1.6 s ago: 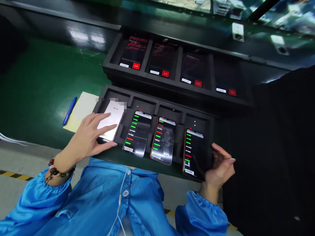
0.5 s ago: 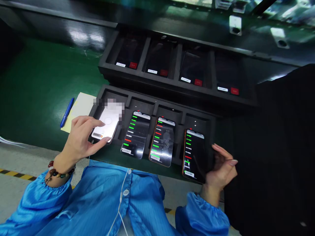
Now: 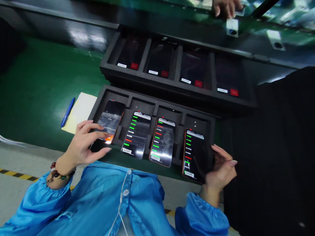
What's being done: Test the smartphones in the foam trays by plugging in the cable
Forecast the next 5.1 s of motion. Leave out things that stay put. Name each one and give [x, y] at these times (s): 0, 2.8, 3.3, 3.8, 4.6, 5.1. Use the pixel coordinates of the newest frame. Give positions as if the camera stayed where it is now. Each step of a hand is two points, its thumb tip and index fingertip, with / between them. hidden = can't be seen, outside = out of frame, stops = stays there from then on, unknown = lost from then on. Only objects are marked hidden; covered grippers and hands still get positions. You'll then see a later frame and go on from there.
black foam tray of phones with green test lists: [152, 134] [129, 131] [138, 130] [150, 129] stops
blue pen: [67, 112] [67, 112] [67, 112] [70, 103] [134, 133] [139, 161]
pale yellow paper sheet: [80, 111] [80, 111] [80, 111] [80, 111] [80, 111] [85, 101]
right hand: [236, 163]/[212, 151] [245, 161]/[227, 174] [218, 143]/[208, 144] unknown

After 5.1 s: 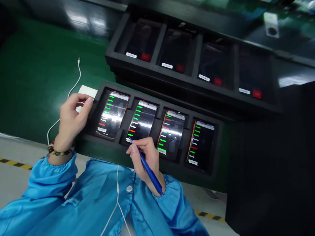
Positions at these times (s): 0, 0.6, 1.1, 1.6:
blue pen: [148, 168] [117, 147] [119, 145] [120, 145]
left hand: [92, 100]/[92, 101] [97, 105]/[97, 107] stops
right hand: [130, 147]/[132, 143] [111, 138]/[115, 144] [112, 137]/[116, 143] [111, 137]/[114, 141]

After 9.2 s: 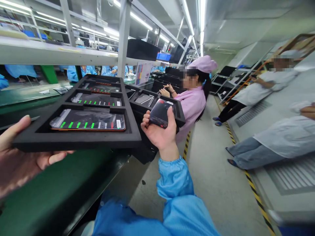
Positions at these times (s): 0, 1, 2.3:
black foam tray of phones with green test lists: [96, 105] [139, 98] hidden
smartphone with red on-screen button: [161, 113] [115, 186] [4, 220]
left hand: [30, 120]/[58, 119] [121, 162]/[110, 171] outside
right hand: [168, 107]/[149, 109] [120, 189]/[122, 213] [11, 199]/outside

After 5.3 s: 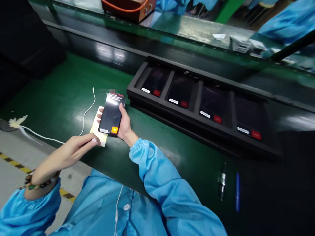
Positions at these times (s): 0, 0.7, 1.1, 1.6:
smartphone with red on-screen button: [112, 114] [100, 108] [101, 108] [86, 111]
white charging cable: hidden [48, 140] [48, 137] [39, 138]
right hand: [119, 104]/[103, 107] [109, 98]/[93, 97] [106, 98]/[93, 98] [87, 107]/[81, 112]

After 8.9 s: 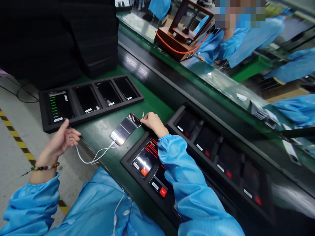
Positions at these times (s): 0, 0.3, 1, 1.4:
white cable with audio plug: [138, 127] [136, 136] [125, 181] [91, 154]
left hand: [73, 120]/[79, 132] [115, 143]/[110, 145] [116, 140]/[111, 143] [96, 145]/[102, 146]

